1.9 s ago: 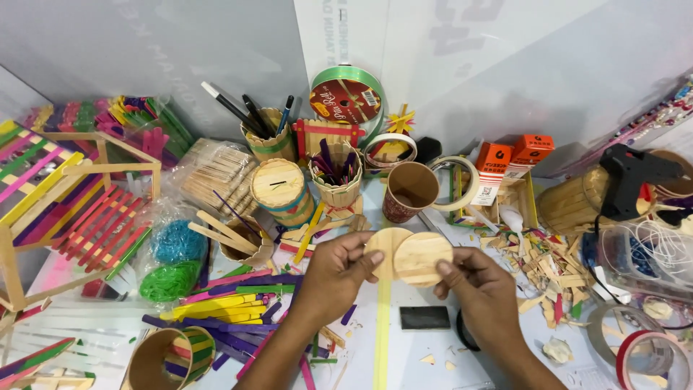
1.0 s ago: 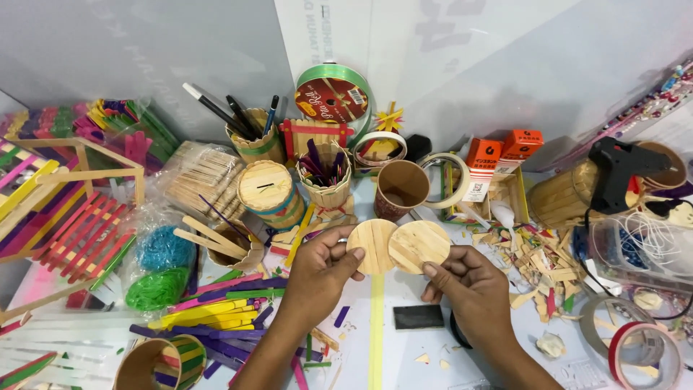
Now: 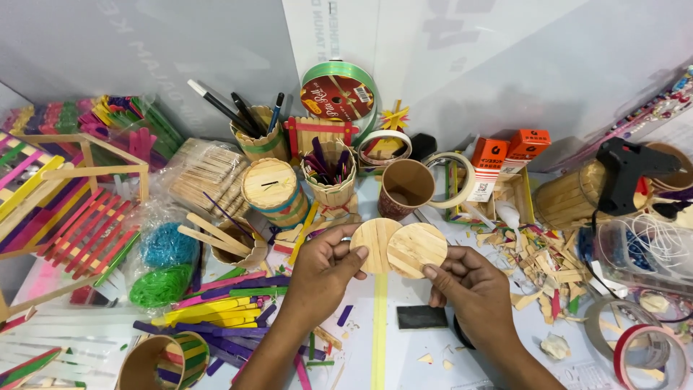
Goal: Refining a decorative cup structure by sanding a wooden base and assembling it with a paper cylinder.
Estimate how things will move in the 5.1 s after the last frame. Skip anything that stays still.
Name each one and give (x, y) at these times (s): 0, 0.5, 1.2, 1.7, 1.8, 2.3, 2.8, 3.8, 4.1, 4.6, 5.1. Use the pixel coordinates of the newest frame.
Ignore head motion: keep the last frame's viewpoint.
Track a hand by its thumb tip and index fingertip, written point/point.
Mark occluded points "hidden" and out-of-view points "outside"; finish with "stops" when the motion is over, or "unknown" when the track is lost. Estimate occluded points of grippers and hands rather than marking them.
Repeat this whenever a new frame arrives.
smaller wooden disc: (377, 246) (395, 269) hidden hidden hidden hidden hidden hidden hidden hidden hidden
larger wooden disc: (417, 250) (403, 270) (415, 267) (414, 268) (415, 270) (424, 193) (410, 179) (407, 193) (403, 214) (412, 242) (440, 227)
red printed paper cup: (405, 190) (405, 190) (405, 190) (405, 190) (405, 190) (405, 190) (397, 197) (389, 207) (381, 211) (372, 245) (377, 244)
left hand: (366, 250)/(371, 228) (382, 260)/(397, 247) (396, 269)/(414, 251) (393, 268)/(411, 255) (393, 268)/(411, 260) (358, 238)/(377, 227) (363, 239)/(378, 227) (376, 251)/(364, 213) (382, 256)/(358, 202) (393, 265)/(359, 201) (386, 267)/(368, 214)
right hand: (427, 271)/(434, 266) (421, 274)/(420, 267) (399, 299)/(431, 238) (400, 296)/(428, 240) (400, 299)/(426, 241) (407, 224)/(436, 164) (391, 211)/(419, 152) (398, 228)/(405, 163) (393, 249)/(396, 183) (407, 291)/(400, 205) (426, 276)/(435, 183)

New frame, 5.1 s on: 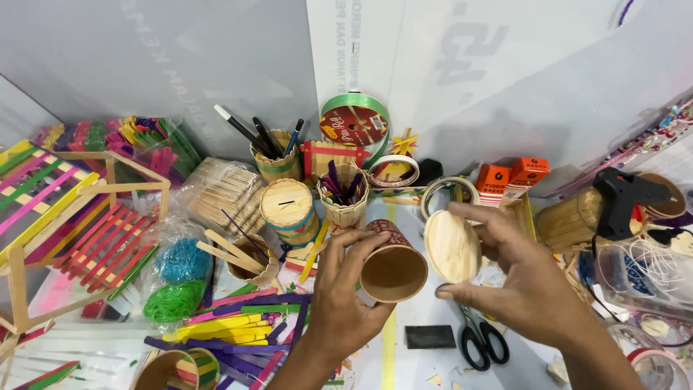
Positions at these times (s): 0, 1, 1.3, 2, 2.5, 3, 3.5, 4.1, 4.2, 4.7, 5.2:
smaller wooden disc: hidden hidden (381, 292) (381, 292) (381, 292) (376, 290) (372, 277) (376, 259) (369, 248) (373, 246) (380, 248)
larger wooden disc: (452, 247) (388, 283) (425, 263) (428, 275) stops
red printed paper cup: (391, 262) (320, 248) (373, 255) (394, 270) (397, 274) (402, 276) (409, 289) (436, 274) (418, 252) (407, 259) (399, 266)
left hand: (399, 285)/(384, 234) (354, 268)/(295, 221) (395, 285)/(364, 223) (374, 302)/(374, 225) (362, 295)/(379, 235) (378, 314)/(376, 244) (380, 295)/(371, 235) (366, 258)/(373, 238) (357, 250)/(361, 227) (359, 249)/(364, 226) (361, 249)/(370, 230)
right hand: (439, 294)/(446, 206) (383, 324)/(387, 259) (419, 298)/(426, 235) (394, 306)/(395, 242) (388, 307)/(390, 251) (390, 307)/(391, 254) (391, 313)/(395, 259) (413, 304)/(430, 241) (416, 294)/(429, 238) (412, 293)/(421, 238) (404, 304)/(407, 247)

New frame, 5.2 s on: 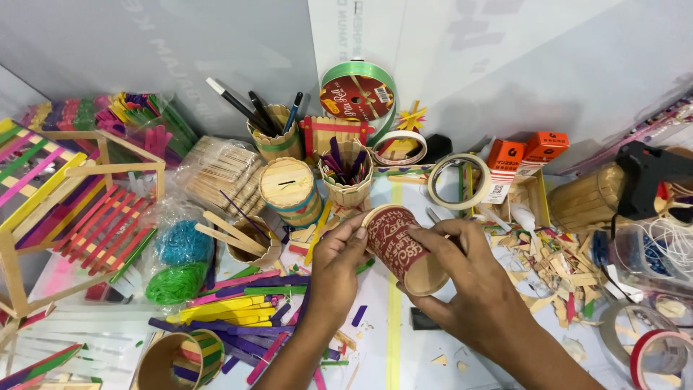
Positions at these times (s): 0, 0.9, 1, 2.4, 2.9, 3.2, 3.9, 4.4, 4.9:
smaller wooden disc: (386, 230) (392, 245) (393, 245) (396, 250) (395, 253) (396, 258) (394, 260) (395, 260) (388, 255)
red printed paper cup: (406, 248) (427, 225) (423, 234) (400, 234) (394, 232) stops
left hand: (366, 231)/(375, 211) (371, 237)/(380, 224) (372, 236)/(381, 223) (380, 232)/(387, 217) (372, 228)/(388, 217) (368, 224)/(391, 223) (364, 221)/(391, 218) (365, 220)/(389, 219) (373, 225)/(382, 217)
right hand: (410, 287)/(414, 228) (411, 265)/(425, 208) (407, 268)/(419, 207) (395, 268)/(404, 216) (440, 214)/(416, 199) (420, 218)/(401, 218) (418, 219)/(389, 221) (419, 217)/(389, 223) (419, 222)/(399, 227)

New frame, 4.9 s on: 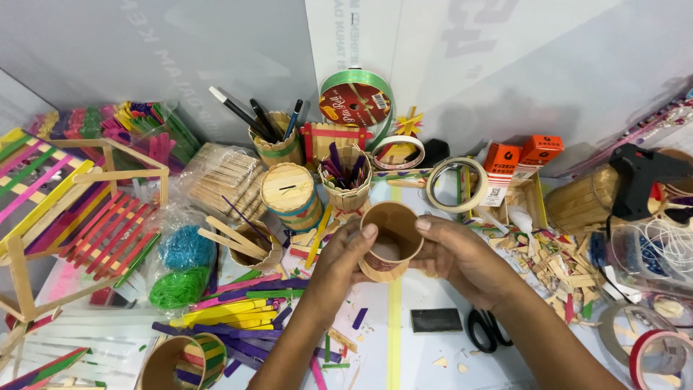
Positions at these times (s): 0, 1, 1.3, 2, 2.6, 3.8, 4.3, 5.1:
smaller wooden disc: (384, 257) (390, 226) (404, 216) (402, 205) stops
red printed paper cup: (390, 236) (483, 224) (516, 222) (500, 208) (422, 223) (388, 219) (391, 235) (393, 242)
yellow utility knife: hidden (486, 277) (486, 277) (486, 277) (486, 277) (469, 258) (470, 258) (425, 304)
left hand: (371, 228)/(379, 221) (392, 235)/(381, 209) (407, 250)/(395, 198) (414, 304)/(401, 267) (414, 250)/(401, 206) (378, 244)/(363, 213) (389, 254)/(367, 223) (384, 272)/(369, 245)
right hand: (416, 225)/(396, 230) (491, 258)/(489, 171) (528, 262)/(536, 166) (522, 240)/(535, 150) (449, 233)/(440, 179) (470, 268)/(468, 244) (473, 268)/(467, 252) (422, 310)/(413, 273)

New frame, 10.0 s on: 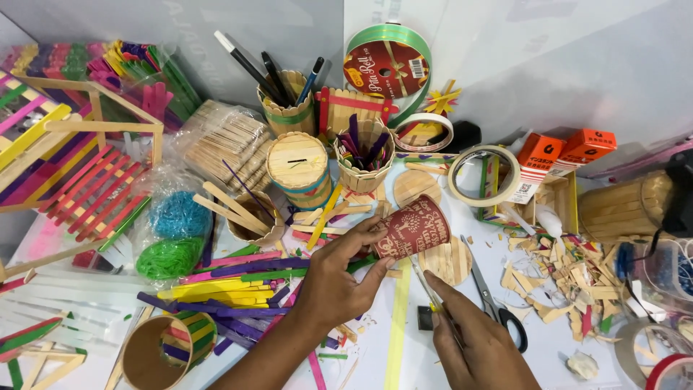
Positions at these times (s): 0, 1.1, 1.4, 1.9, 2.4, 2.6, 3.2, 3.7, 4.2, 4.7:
yellow utility knife: (436, 308) (437, 305) (436, 305) (441, 303) (440, 300) (439, 300) (438, 300) (436, 297) (436, 299) (433, 294)
right hand: (436, 321)/(430, 271) (436, 323)/(429, 270) (437, 320)/(430, 268) (440, 316)/(433, 266) (438, 314)/(433, 266) (438, 313)/(432, 266) (438, 316)/(432, 269) (434, 308)/(430, 264) (435, 313)/(435, 267) (430, 308)/(427, 265)

